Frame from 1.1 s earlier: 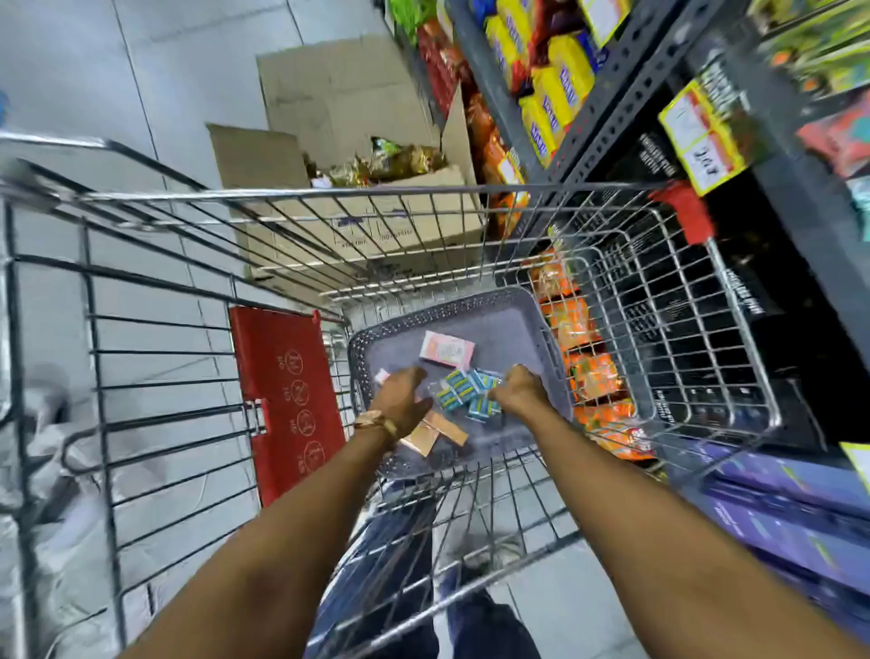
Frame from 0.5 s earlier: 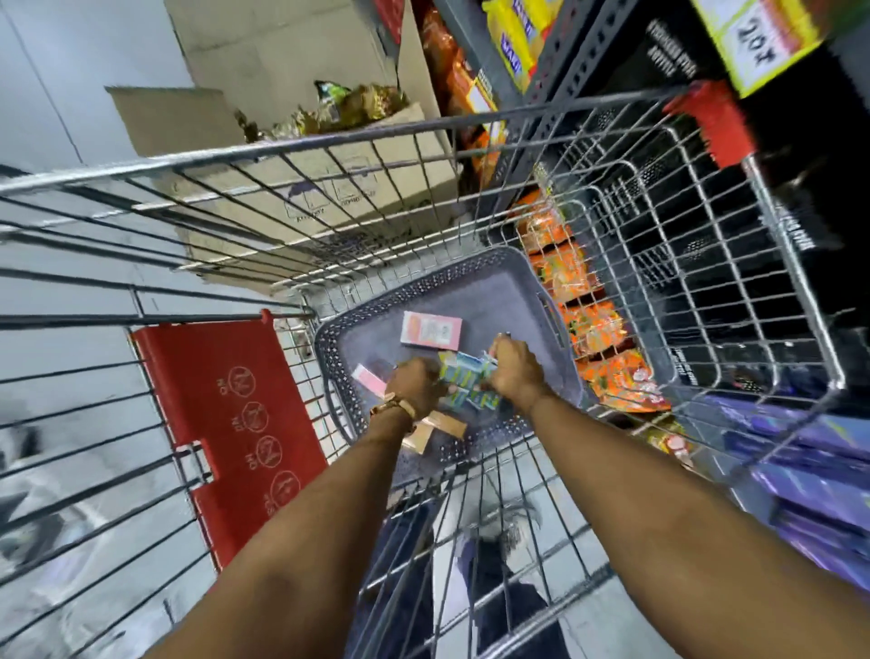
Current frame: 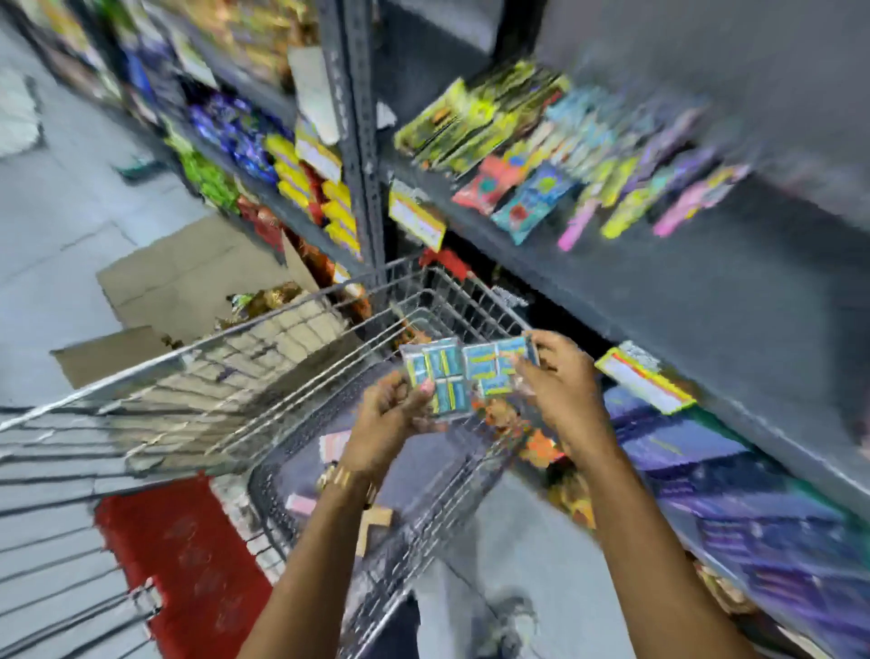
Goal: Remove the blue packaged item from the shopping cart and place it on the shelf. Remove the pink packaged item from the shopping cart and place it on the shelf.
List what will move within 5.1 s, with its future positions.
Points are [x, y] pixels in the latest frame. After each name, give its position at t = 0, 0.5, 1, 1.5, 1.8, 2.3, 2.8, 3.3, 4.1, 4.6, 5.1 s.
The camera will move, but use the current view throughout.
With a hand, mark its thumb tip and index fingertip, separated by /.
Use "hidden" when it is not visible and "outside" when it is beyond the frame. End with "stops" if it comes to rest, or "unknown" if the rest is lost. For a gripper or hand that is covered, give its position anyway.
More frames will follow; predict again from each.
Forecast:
blue and yellow striped packet: [438, 376] outside outside outside hidden hidden hidden hidden hidden hidden hidden
blue and yellow striped packet: [499, 367] outside outside outside hidden hidden hidden hidden hidden hidden hidden
small pink box: [300, 504] [300, 504] [300, 504] [300, 504] [300, 504] [300, 504] [300, 504] [305, 480] [636, 358] outside outside
small pink box: [334, 446] [334, 446] [334, 446] [334, 446] [334, 446] [334, 446] [334, 446] [340, 436] [753, 378] outside outside
left hand: [439, 388]/[451, 374] outside outside outside outside [442, 432]/[418, 388] [321, 508]/[310, 526] [309, 488]/[306, 490] [631, 403]/[638, 348] outside outside
right hand: [528, 361]/[530, 338] outside outside outside outside [480, 434]/[468, 405] [351, 460]/[353, 439] [345, 456]/[361, 425] [752, 409]/[784, 387] outside outside

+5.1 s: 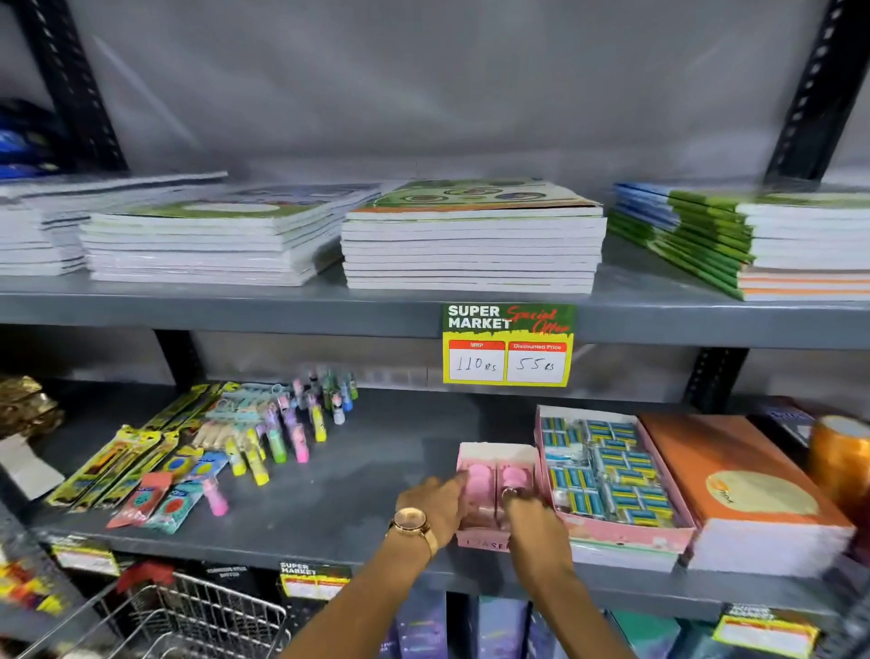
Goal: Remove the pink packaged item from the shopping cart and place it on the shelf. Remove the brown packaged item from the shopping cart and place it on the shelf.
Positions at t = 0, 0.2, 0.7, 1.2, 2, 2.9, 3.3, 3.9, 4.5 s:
small light brown box: outside outside outside outside outside [127, 649] [357, 510] [479, 475] [480, 472]
small light brown box: outside outside outside outside outside [178, 617] [404, 495] [516, 477] [518, 473]
left hand: [464, 499]/[467, 468] [458, 495]/[467, 466] [281, 584]/[228, 538] outside outside outside/[145, 626] [369, 545]/[367, 496] [481, 501]/[485, 461] [463, 513]/[477, 456]
right hand: [525, 522]/[507, 499] [512, 512]/[503, 488] [297, 591]/[283, 570] outside outside [195, 614]/[191, 608] [396, 537]/[402, 494] [512, 509]/[505, 485] [527, 506]/[528, 485]

